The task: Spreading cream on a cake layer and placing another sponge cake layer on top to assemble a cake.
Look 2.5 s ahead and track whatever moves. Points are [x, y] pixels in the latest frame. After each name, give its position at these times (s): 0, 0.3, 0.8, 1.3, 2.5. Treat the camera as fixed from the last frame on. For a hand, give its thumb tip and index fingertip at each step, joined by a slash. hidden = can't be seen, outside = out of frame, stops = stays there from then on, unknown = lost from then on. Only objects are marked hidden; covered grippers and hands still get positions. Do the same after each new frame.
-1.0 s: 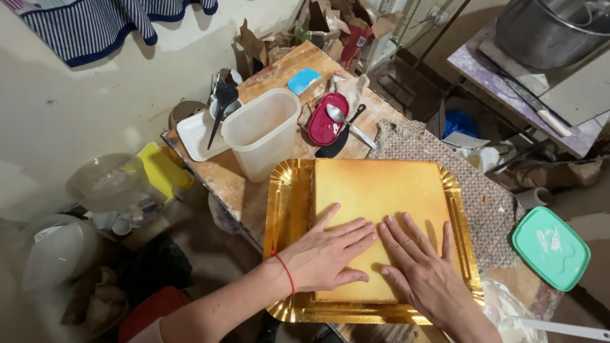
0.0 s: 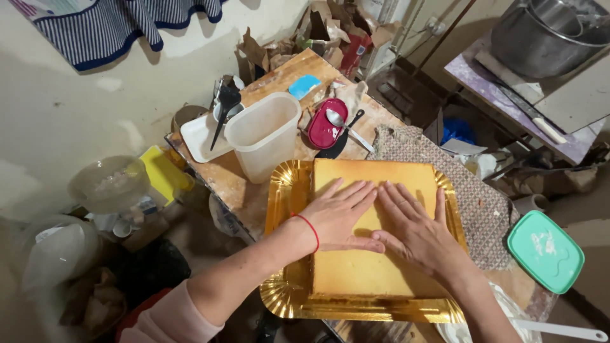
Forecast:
left hand: [380, 252]/[371, 187] [381, 244]/[369, 176] [381, 309]/[371, 219] [366, 330]/[362, 233] [255, 242]/[250, 225]
right hand: [373, 235]/[383, 187] [367, 223]/[379, 177] [371, 282]/[383, 222] [382, 309]/[389, 243] [350, 268]/[357, 209]

